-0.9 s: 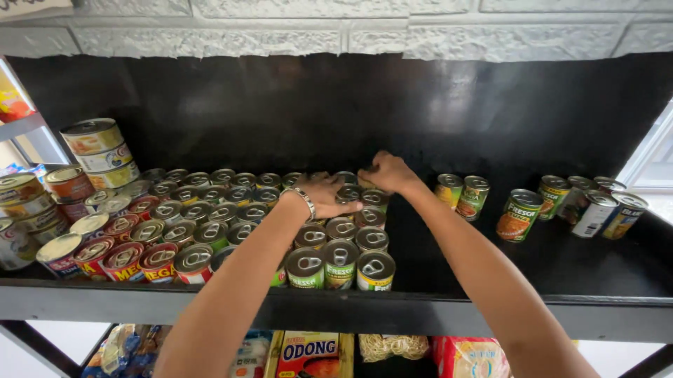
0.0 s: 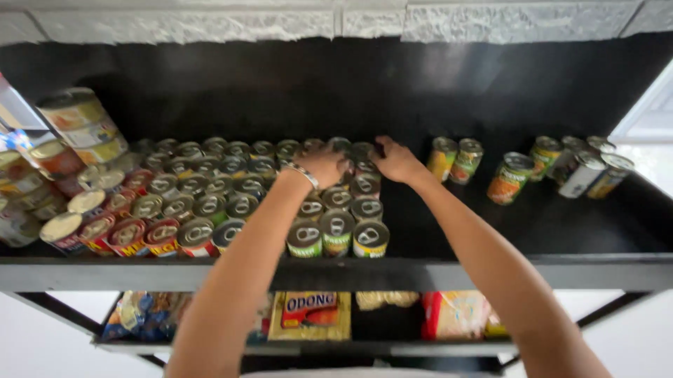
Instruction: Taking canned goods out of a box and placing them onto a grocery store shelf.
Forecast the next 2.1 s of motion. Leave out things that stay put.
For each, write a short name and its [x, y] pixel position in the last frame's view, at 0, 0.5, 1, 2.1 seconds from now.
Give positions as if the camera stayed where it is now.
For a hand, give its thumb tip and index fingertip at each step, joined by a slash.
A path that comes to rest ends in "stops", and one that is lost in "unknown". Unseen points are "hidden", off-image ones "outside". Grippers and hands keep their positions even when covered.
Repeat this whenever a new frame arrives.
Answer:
left hand: [348, 164]/[343, 154] [368, 366]/[367, 361] outside outside
right hand: [371, 153]/[378, 142] [430, 350]/[421, 341] outside outside

